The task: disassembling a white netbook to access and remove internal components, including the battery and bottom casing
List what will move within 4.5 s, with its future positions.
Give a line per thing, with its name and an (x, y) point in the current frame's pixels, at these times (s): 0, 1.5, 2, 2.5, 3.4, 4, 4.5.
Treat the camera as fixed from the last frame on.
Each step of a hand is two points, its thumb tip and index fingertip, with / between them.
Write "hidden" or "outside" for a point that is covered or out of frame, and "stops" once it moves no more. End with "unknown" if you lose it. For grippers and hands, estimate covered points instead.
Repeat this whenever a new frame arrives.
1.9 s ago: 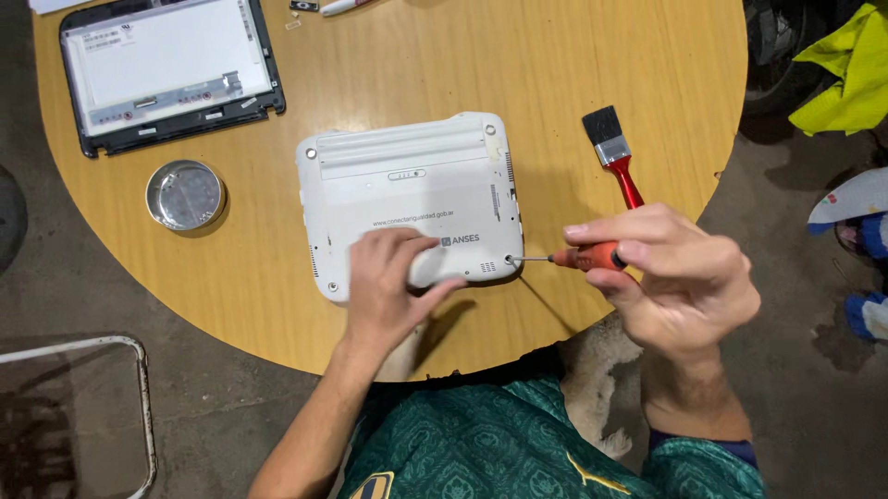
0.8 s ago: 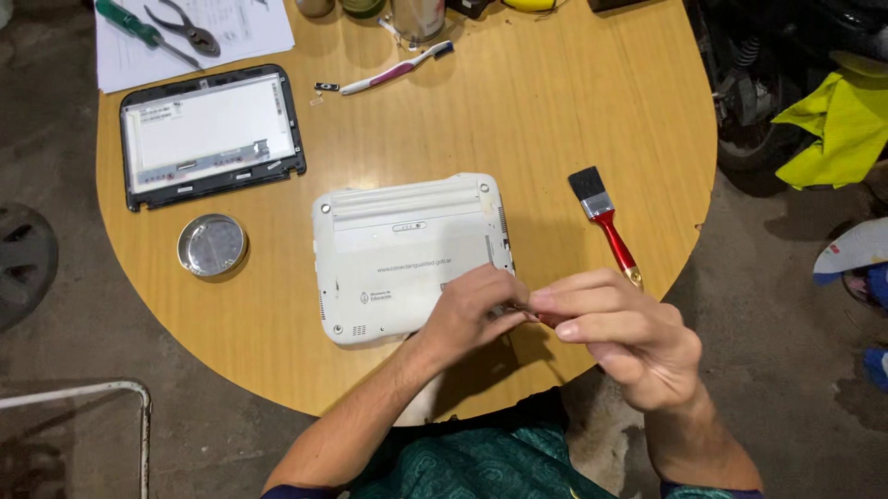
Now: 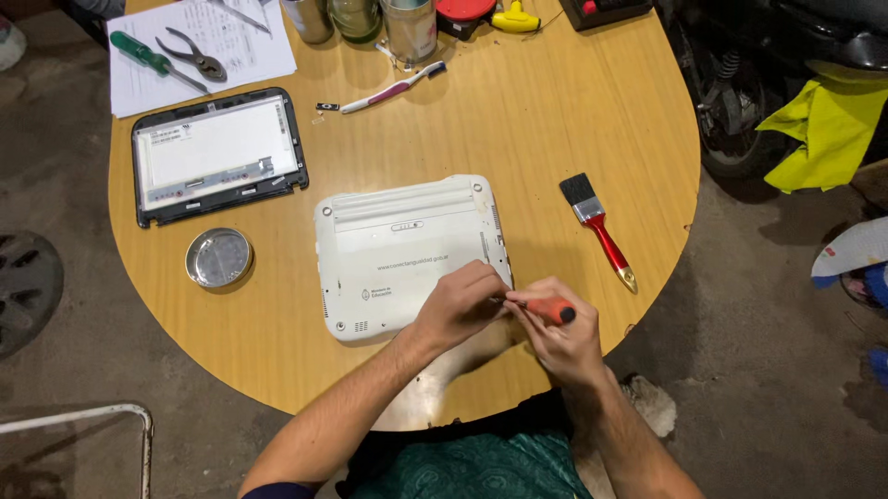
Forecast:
orange-handled screwdriver: (548, 309) (525, 249) (652, 209) (670, 207) (528, 241) (545, 252) (567, 271)
left hand: (508, 301)/(500, 299) (503, 289)/(490, 275) (502, 298)/(496, 266) (496, 286)/(489, 266) (499, 268)/(508, 239) (519, 272)/(516, 261) (511, 275)/(512, 266)
right hand: (507, 302)/(506, 296) (497, 275)/(502, 272) (562, 246)/(549, 246) (599, 241)/(589, 236) (511, 274)/(507, 273) (502, 272)/(502, 279) (515, 275)/(523, 277)

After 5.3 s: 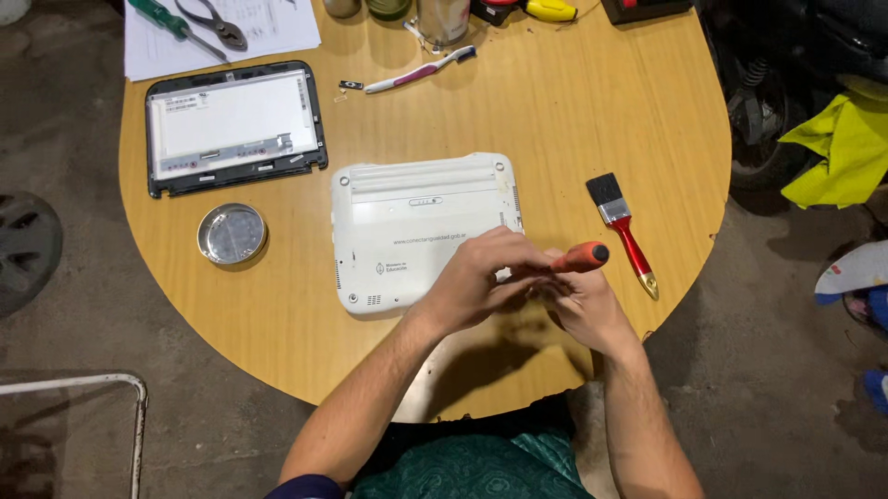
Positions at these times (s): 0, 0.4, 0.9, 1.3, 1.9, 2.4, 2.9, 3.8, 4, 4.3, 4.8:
orange-handled screwdriver: (576, 259) (569, 261) (602, 259) (622, 245) (696, 227) (599, 227) (555, 250) (575, 258) (571, 258) (579, 255) (595, 225)
left hand: (550, 279)/(558, 267) (550, 278)/(540, 271) (540, 276)/(546, 261) (526, 270)/(530, 253) (510, 280)/(512, 262) (502, 263)/(508, 253) (543, 268)/(544, 263) (556, 277)/(546, 267) (553, 281)/(550, 271) (556, 273)/(556, 265) (542, 273)/(532, 237)
right hand: (531, 277)/(524, 288) (543, 269)/(539, 278) (543, 288)/(538, 284) (543, 269)/(531, 268) (596, 256)/(585, 253) (544, 263)/(531, 258) (544, 287)/(532, 284) (533, 269)/(544, 273) (538, 281)/(533, 286) (527, 281)/(539, 274) (535, 260)/(533, 269)

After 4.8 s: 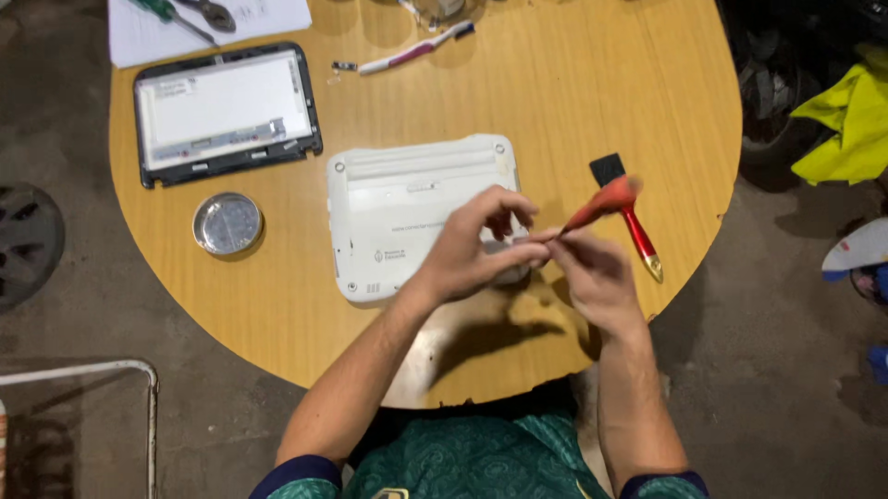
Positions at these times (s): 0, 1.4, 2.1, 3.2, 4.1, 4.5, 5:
orange-handled screwdriver: (597, 207) (559, 235) (581, 243) (577, 223) (560, 238) (566, 231) (575, 232)
left hand: (543, 257)/(532, 220) (543, 247)/(557, 221) (559, 255)/(556, 252) (571, 249)/(581, 228) (547, 253)/(551, 250) (544, 261)/(533, 259) (545, 263)/(525, 255)
right hand: (536, 244)/(534, 252) (538, 259)/(540, 264) (545, 255)/(547, 264) (570, 262)/(616, 219) (578, 240)/(578, 220) (589, 218)/(556, 208) (563, 234)/(591, 197)

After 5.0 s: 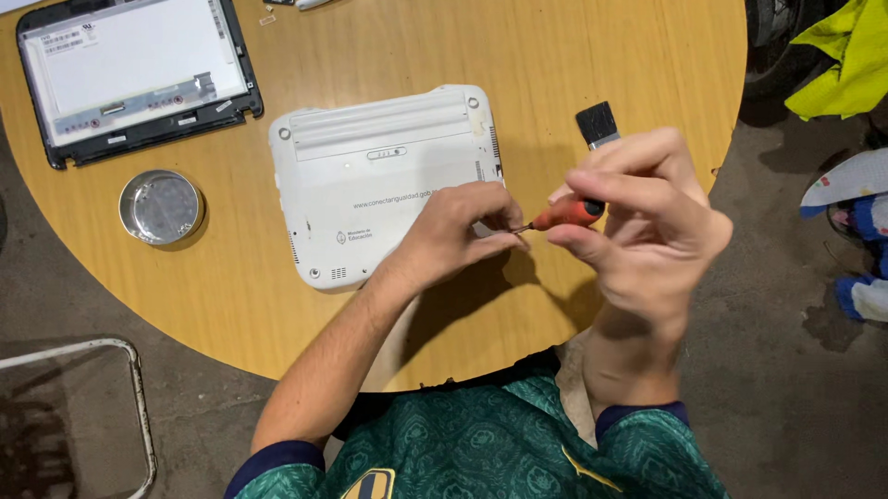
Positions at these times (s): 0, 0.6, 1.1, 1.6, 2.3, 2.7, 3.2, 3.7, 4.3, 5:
orange-handled screwdriver: (562, 213) (555, 210) (673, 149) (622, 129) (422, 103) (409, 109) (407, 110) (443, 111) (557, 159) (540, 202)
left hand: (528, 242)/(505, 234) (531, 239)/(504, 228) (481, 241)/(484, 207) (452, 258)/(443, 234) (136, 229)/(118, 225) (139, 227)/(128, 233) (138, 208)/(95, 169) (131, 191)/(115, 173) (290, 253)/(282, 243) (339, 249)/(339, 244)
right hand: (549, 227)/(583, 184) (507, 231)/(521, 222) (578, 195)/(592, 178) (556, 175)/(572, 157) (401, 162)/(404, 139) (390, 170)/(395, 155) (387, 176)/(389, 159) (413, 174)/(416, 159) (485, 197)/(489, 192) (475, 226)/(479, 218)

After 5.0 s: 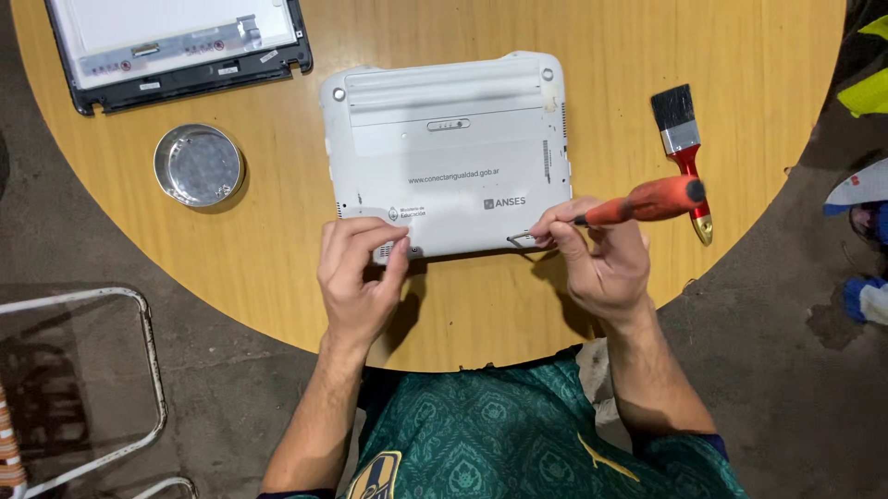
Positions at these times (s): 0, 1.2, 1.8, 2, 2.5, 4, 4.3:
orange-handled screwdriver: (635, 205) (576, 255) (578, 219) (573, 211) (580, 218) (559, 220) (546, 215)
left hand: (403, 234)/(404, 229) (609, 261)/(584, 257) (574, 256)/(594, 238) (568, 249)/(582, 229) (583, 248)/(587, 240) (556, 263)/(568, 257) (563, 250)/(537, 248)
right hand: (557, 223)/(562, 215) (528, 256)/(546, 249) (553, 240)/(544, 216) (603, 219)/(555, 204) (537, 246)/(546, 236) (528, 258)/(528, 256) (524, 245)/(537, 256)

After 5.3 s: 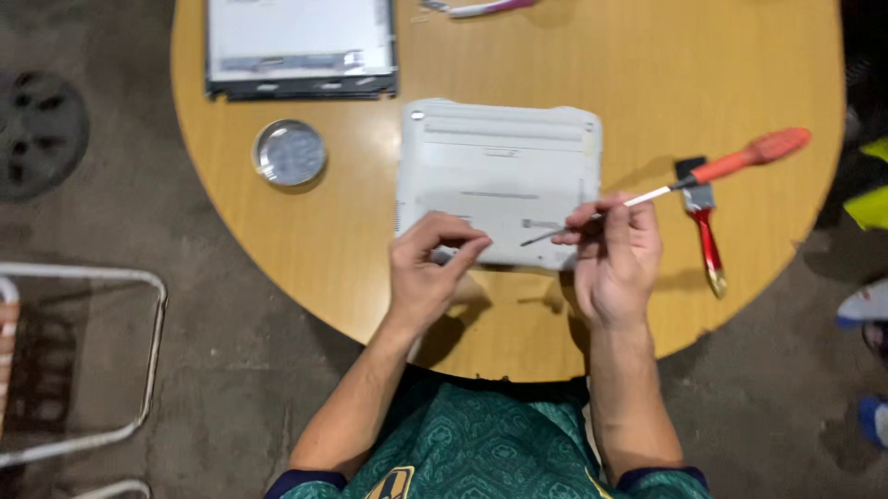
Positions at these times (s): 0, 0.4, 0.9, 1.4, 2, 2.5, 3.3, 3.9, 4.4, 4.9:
orange-handled screwdriver: (710, 171) (627, 162) (617, 148) (587, 156) (577, 207) (486, 242) (488, 231) (482, 239) (482, 257) (484, 253)
left hand: (484, 239)/(479, 232) (269, 174)/(265, 172) (274, 168)/(269, 165) (282, 174)/(275, 168) (382, 254)/(382, 248) (469, 255)/(491, 217) (475, 258)/(475, 251) (479, 256)/(473, 256) (480, 260)/(472, 259) (472, 257)/(487, 256)
right hand: (622, 211)/(608, 208) (557, 209)/(550, 212) (552, 202)/(546, 205) (512, 199)/(519, 198) (476, 235)/(467, 242) (475, 259)/(478, 265) (476, 246)/(467, 262) (466, 246)/(473, 262) (456, 266)/(467, 261) (471, 257)/(469, 253)

